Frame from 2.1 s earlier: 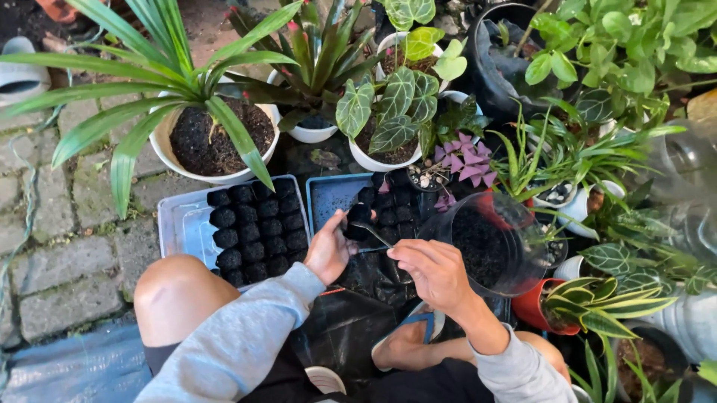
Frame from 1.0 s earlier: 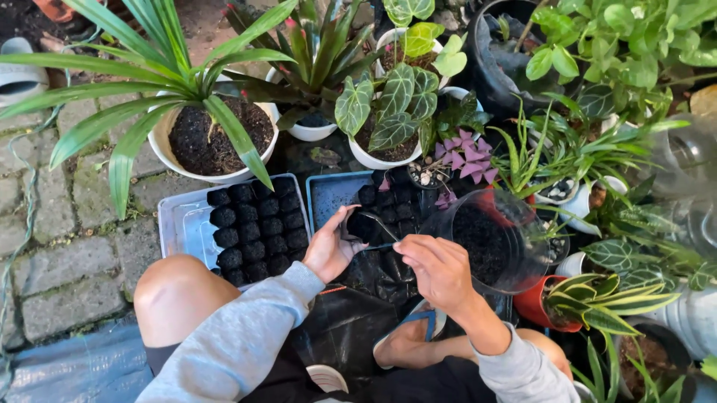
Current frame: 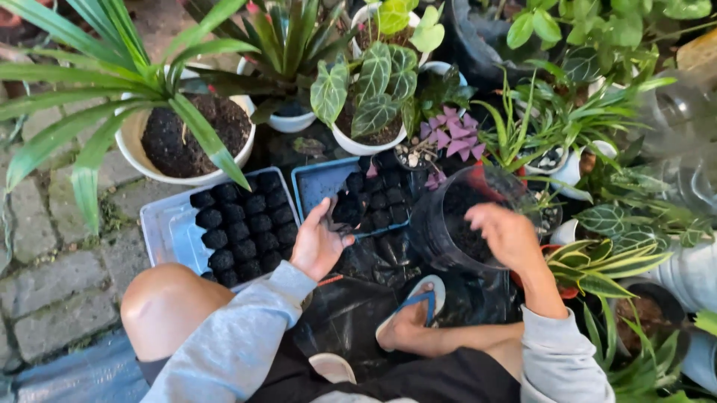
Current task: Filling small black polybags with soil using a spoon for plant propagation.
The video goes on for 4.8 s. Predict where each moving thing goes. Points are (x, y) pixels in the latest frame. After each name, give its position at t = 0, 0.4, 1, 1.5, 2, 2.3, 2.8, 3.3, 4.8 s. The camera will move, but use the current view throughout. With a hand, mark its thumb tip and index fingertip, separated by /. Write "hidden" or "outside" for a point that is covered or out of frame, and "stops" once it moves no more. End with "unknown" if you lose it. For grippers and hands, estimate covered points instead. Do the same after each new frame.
small black polybag: (343, 215) (340, 219) (346, 218) (347, 220) (354, 222) (355, 224) (357, 220) (351, 220) (348, 215)
metal spoon with light blue handle: (450, 193) (474, 185) (467, 199) (489, 195) (450, 193) (407, 204) (385, 211) (372, 219) (391, 207)
left hand: (327, 198)/(343, 194) (318, 198)/(343, 198) (329, 199)/(340, 201) (327, 200)/(339, 204) (332, 206)/(347, 204) (333, 207)/(347, 205) (333, 205)/(353, 206) (329, 203)/(351, 209) (327, 202)/(344, 201)
right hand: (483, 220)/(469, 216) (518, 184)/(504, 186) (479, 192)/(468, 194) (524, 191)/(509, 188) (505, 178)/(486, 178) (454, 183)/(435, 186) (416, 200)/(401, 202) (387, 238)/(378, 230) (427, 219)/(410, 218)

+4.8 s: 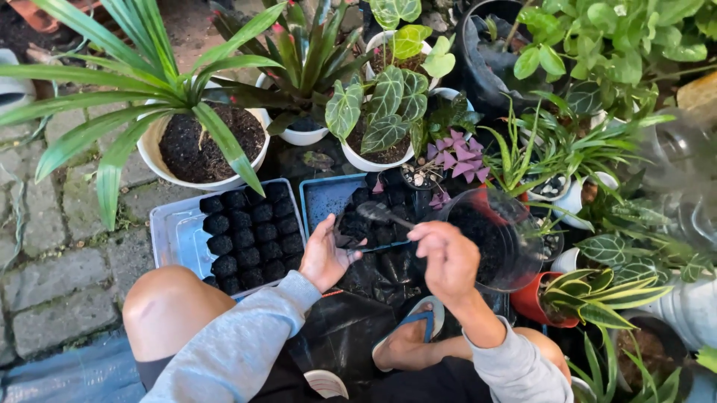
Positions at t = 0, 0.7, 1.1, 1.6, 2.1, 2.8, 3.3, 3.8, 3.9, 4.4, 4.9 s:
small black polybag: (353, 227) (357, 223) (361, 215) (358, 227) (356, 231) (359, 237) (357, 236) (359, 240) (358, 239) stops
metal spoon with light blue handle: (398, 221) (445, 208) (467, 202) (423, 211) (411, 226) (404, 232) (400, 231) (408, 232) (404, 232) (399, 232) (394, 230)
left hand: (333, 213)/(350, 214) (350, 240)/(353, 206) (356, 237)/(353, 202) (364, 245)/(357, 203) (370, 251)/(363, 206) (368, 254)/(365, 203) (372, 256)/(365, 215) (370, 263)/(368, 211) (372, 260)/(368, 215) (372, 262)/(364, 218) (371, 252)/(367, 214)
right hand: (432, 234)/(415, 232) (490, 234)/(477, 231) (513, 198)/(496, 196) (473, 206)/(452, 205) (473, 213)/(444, 217) (444, 213)/(423, 223) (447, 215)/(424, 223) (454, 212)/(432, 222) (453, 213)/(430, 223) (444, 211)/(424, 220) (432, 216)/(419, 222)

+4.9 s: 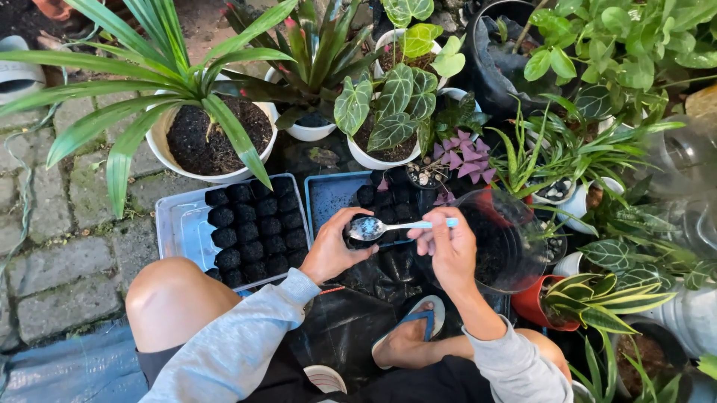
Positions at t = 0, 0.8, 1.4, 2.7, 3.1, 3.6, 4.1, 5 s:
left hand: (376, 248)/(373, 210) (362, 255)/(371, 204) (370, 263)/(374, 212) (374, 252)/(370, 209) (373, 261)/(371, 212) (374, 266)/(373, 214) (376, 257)/(365, 221) (370, 253)/(365, 213)

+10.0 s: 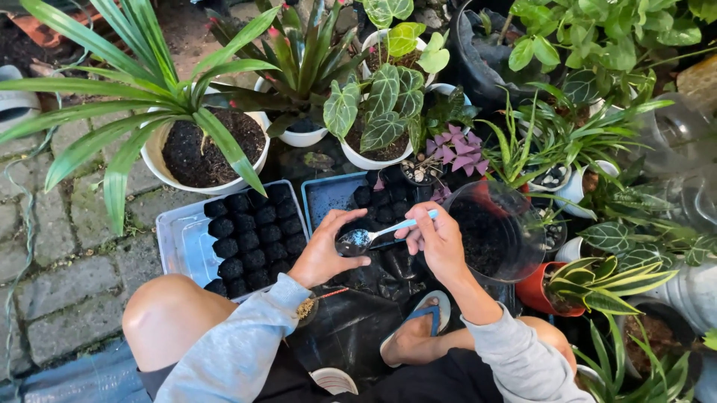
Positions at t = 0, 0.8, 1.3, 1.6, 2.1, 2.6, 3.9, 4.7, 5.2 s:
small black polybag: (353, 241) (357, 243) (359, 241) (356, 243) (355, 235) (357, 238) (352, 227) (357, 224) (364, 227)
metal spoon with light blue handle: (387, 231) (393, 226) (397, 227) (391, 230) (394, 226) (393, 226) (498, 208) (466, 220) (493, 213)
left hand: (369, 265)/(365, 213) (369, 267)/(370, 215) (371, 265)/(371, 209) (374, 268)/(369, 219) (370, 255)/(364, 208) (375, 263)/(367, 214) (370, 244)/(342, 212) (375, 245)/(355, 205) (368, 251)/(355, 213)
right hand: (418, 208)/(406, 217) (424, 204)/(412, 213) (431, 203)/(419, 212) (421, 208)/(411, 216) (424, 206)/(413, 213) (423, 205)/(411, 214) (524, 192)/(517, 197) (477, 210)/(465, 214) (522, 202)/(505, 206)

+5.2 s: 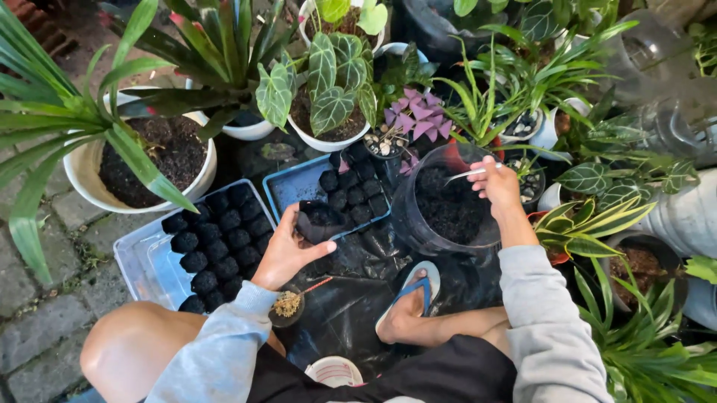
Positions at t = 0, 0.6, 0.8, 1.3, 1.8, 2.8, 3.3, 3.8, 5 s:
small black polybag: (320, 222) (325, 228) (321, 229) (323, 225) (316, 225) (312, 225) (310, 232) (311, 234) (312, 238)
metal spoon with light blue handle: (460, 176) (412, 187) (384, 198) (342, 213) (351, 204) (379, 200) (361, 209) (350, 217) (348, 224)
left hand: (328, 247)/(309, 208) (339, 249)/(323, 202) (335, 251)/(320, 203) (331, 246)/(314, 205) (325, 243)/(304, 203) (325, 248)/(308, 209) (326, 252)/(311, 211) (326, 251)/(312, 210) (334, 258)/(317, 206)
right hand: (488, 159)/(472, 166) (453, 157)/(430, 170) (423, 168)/(401, 181) (371, 217)/(360, 216) (385, 232)/(372, 220) (422, 178)/(403, 182) (402, 187)/(383, 195) (388, 195)/(370, 204) (380, 198)/(366, 210)

